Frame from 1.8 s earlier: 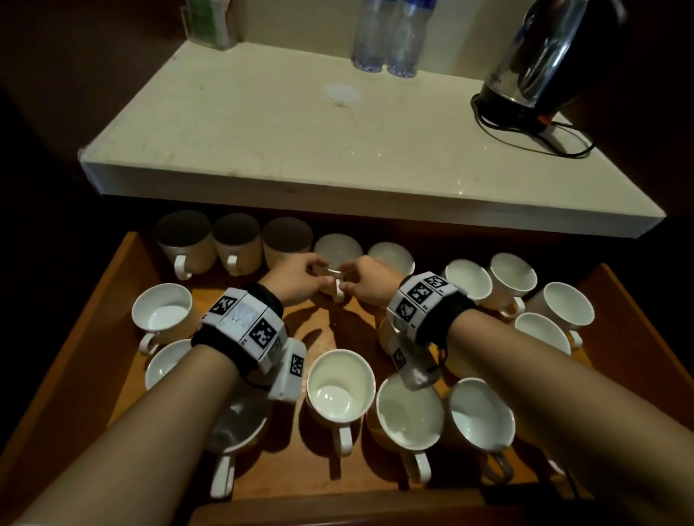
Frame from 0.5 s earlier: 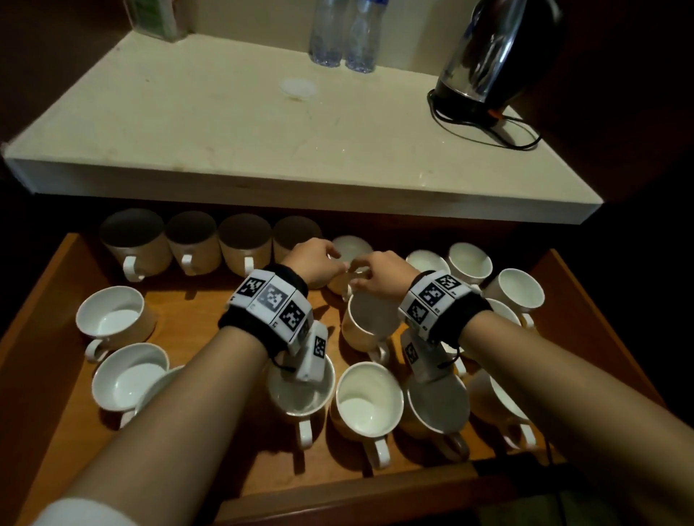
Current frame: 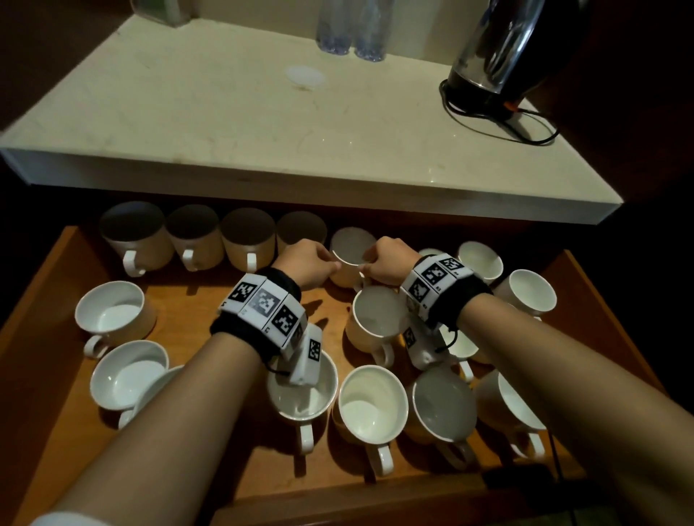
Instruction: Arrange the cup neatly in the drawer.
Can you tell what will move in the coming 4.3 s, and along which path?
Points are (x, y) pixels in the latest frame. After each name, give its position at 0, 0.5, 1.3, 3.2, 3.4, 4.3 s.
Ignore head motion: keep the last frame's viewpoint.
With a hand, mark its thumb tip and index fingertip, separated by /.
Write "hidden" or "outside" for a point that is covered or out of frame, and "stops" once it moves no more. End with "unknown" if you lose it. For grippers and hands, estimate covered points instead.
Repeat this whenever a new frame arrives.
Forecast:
white mug: (352, 254) (347, 247) (346, 239) (353, 239) stops
white mug: (430, 257) (430, 257) hidden (407, 280) (400, 269) (403, 252)
white mug: (478, 265) (478, 265) (478, 265) (441, 273) (440, 270) (444, 250)
left hand: (340, 260)/(333, 257) (337, 259)/(329, 257) (346, 263)/(335, 256) (377, 274)/(382, 290) (375, 268)/(373, 280) (389, 259)/(383, 264)
right hand: (357, 264)/(366, 263) (350, 279)/(358, 261) (348, 244)/(351, 239) (420, 280)/(429, 277) (421, 281)/(433, 278) (440, 261)/(444, 257)

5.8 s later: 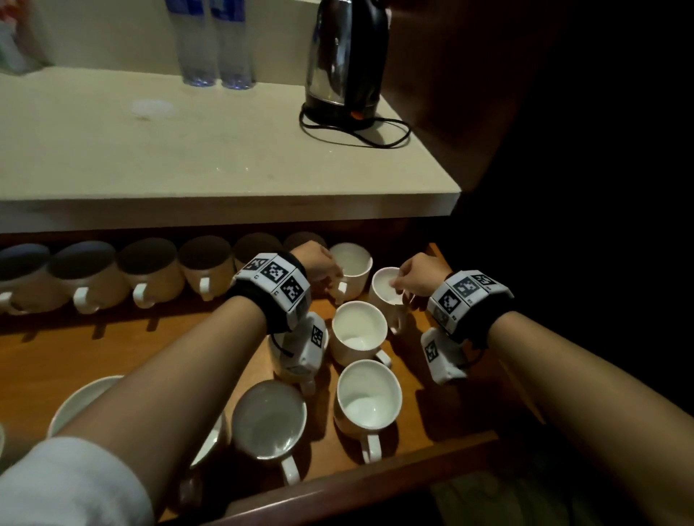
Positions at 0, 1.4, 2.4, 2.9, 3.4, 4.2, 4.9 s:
white mug: (349, 268) (351, 253) stops
white mug: (389, 292) (392, 259) (390, 248) stops
white mug: (359, 332) (359, 332) (359, 332) (365, 331) (397, 318) (409, 303) (416, 292)
left hand: (343, 272)/(343, 278) (362, 280)/(368, 278) (360, 275)/(357, 265) (352, 297)/(343, 289) (380, 302)/(373, 311) (400, 306)/(388, 312) (400, 294)/(387, 286)
right hand: (390, 282)/(398, 292) (391, 275)/(392, 287) (381, 276)/(391, 278) (386, 321)/(383, 321) (411, 313)/(428, 324) (417, 325)/(429, 317) (424, 309)/(438, 292)

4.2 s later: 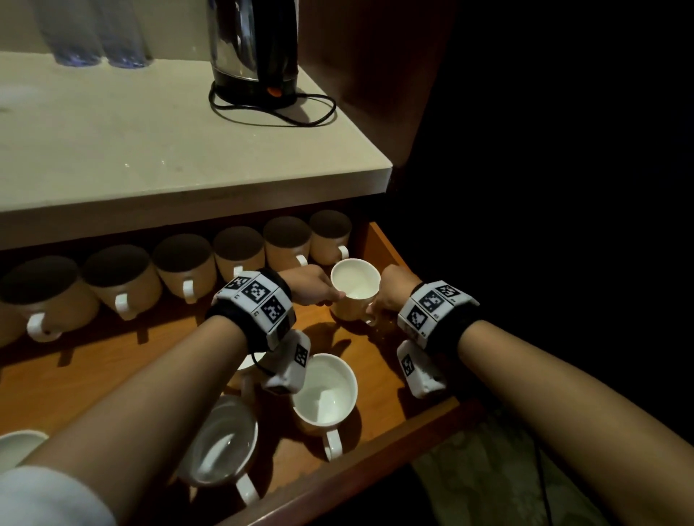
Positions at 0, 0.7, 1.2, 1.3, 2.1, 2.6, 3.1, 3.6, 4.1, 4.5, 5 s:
white mug: (355, 287) (361, 275) (363, 269) stops
white mug: (249, 368) (249, 368) (249, 368) (225, 359) (279, 325) (293, 312) (313, 295) (317, 288) stops
white mug: (324, 393) (324, 393) (324, 393) (324, 393) (324, 393) (324, 393) (324, 393) (324, 393) (324, 393) (323, 393) (264, 350)
left hand: (346, 292)/(336, 299) (344, 280)/(332, 272) (236, 292)/(227, 300) (220, 301)/(211, 313) (246, 311)/(244, 325) (278, 294)/(274, 308) (296, 286)/(292, 298) (301, 286)/(295, 294) (305, 351)/(291, 353) (296, 378)/(289, 385) (238, 334)/(236, 343)
right hand: (367, 308)/(378, 298) (372, 290)/(384, 271) (264, 311)/(293, 314) (254, 322)/(282, 322) (312, 294)/(321, 295) (313, 314)/(326, 323) (326, 309)/(337, 314) (333, 293)/(343, 298) (327, 355)/(347, 349) (336, 359)/(340, 349) (287, 336)/(309, 338)

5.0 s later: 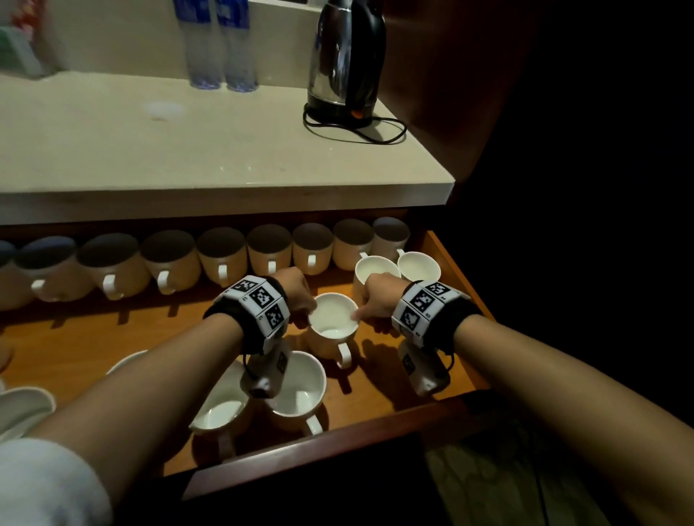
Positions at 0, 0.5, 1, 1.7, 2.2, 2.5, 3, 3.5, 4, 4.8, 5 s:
white mug: (332, 323) (326, 297) (328, 290) (331, 285) stops
white mug: (295, 387) (295, 387) (295, 387) (295, 387) (295, 387) (298, 385) (290, 347) (287, 329) (277, 313) (279, 293) (277, 285)
left hand: (311, 308)/(309, 315) (305, 284)/(303, 291) (306, 278)/(306, 282) (313, 273)/(312, 279) (278, 291)/(274, 298) (264, 313)/(261, 318) (274, 334)/(268, 339) (268, 320)/(267, 325) (257, 299)/(260, 309) (260, 289)/(256, 293) (229, 296)/(224, 299)
right hand: (352, 314)/(370, 319) (338, 304)/(348, 318) (337, 311)/(349, 323) (342, 312)/(350, 318) (290, 356)/(303, 347) (299, 358)/(297, 346) (291, 327)/(314, 323) (301, 318)/(319, 335) (292, 339)/(297, 347) (298, 303)/(309, 312) (246, 318)/(269, 325)

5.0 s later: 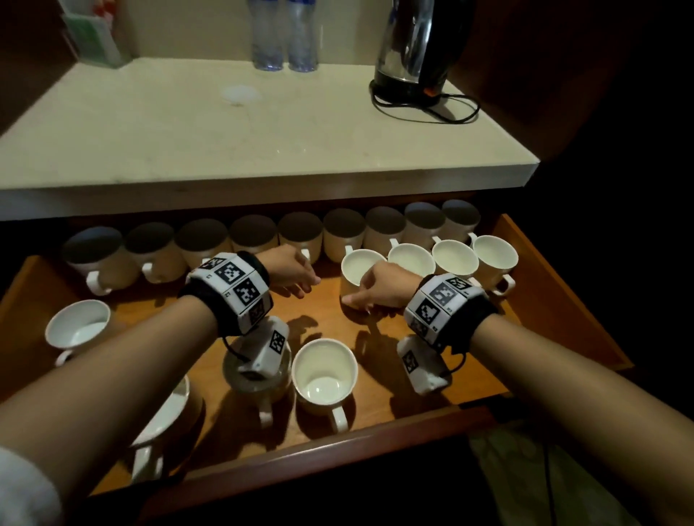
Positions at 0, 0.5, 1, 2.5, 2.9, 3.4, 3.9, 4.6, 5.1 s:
white mug: (324, 375) (325, 373) (317, 328) (314, 286) (311, 279) stops
white mug: (257, 371) (257, 371) (259, 365) (265, 365) (265, 365) (263, 362) (256, 328) (253, 304) (258, 289)
left hand: (321, 279)/(317, 282) (272, 319)/(269, 312) (276, 323)/(271, 320) (300, 287)/(293, 294) (271, 303)/(268, 303) (232, 344)/(242, 340) (229, 315)/(227, 314) (234, 306)/(230, 306) (243, 291)/(239, 294)
right hand: (340, 300)/(362, 308) (326, 343)/(329, 337) (313, 299)/(328, 292) (322, 296)/(332, 308) (294, 277)/(317, 299) (261, 334)/(273, 330) (254, 304)/(274, 303) (259, 310)/(273, 322) (263, 302)/(274, 321)

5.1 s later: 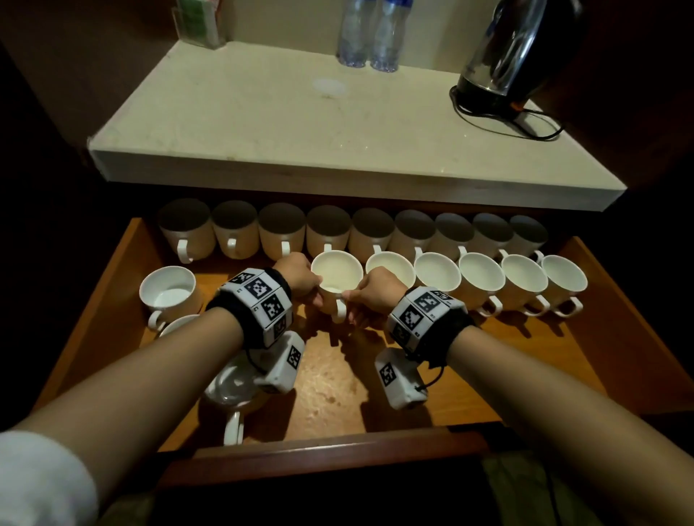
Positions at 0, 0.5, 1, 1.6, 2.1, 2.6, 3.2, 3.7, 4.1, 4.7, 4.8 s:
wide white cup: (239, 383) (239, 383) (245, 368) (260, 314) (276, 295) (283, 285) (279, 281) stops
shallow white cup: (179, 325) (179, 325) (179, 325) (179, 325) (179, 325) (179, 325) (164, 350) (184, 322) (199, 301) (204, 286) (203, 285)
shallow white cup: (169, 293) (169, 293) (169, 293) (169, 293) (169, 293) (169, 293) (181, 288) (186, 287) stops
left hand: (324, 278)/(315, 281) (282, 264)/(278, 268) (220, 293)/(215, 297) (234, 313)/(238, 304) (250, 294)/(255, 289) (261, 284)/(262, 277) (175, 287)/(179, 293) (167, 303)/(175, 307) (170, 297)/(178, 297) stops
right hand: (341, 292)/(348, 311) (302, 298)/(322, 313) (265, 343)/(270, 336) (273, 307)/(299, 313) (286, 305)/(294, 316) (294, 293)/(308, 304) (183, 360)/(190, 345) (206, 335)/(224, 325) (217, 323)/(228, 311) (223, 302)/(233, 295) (217, 302)/(230, 288)

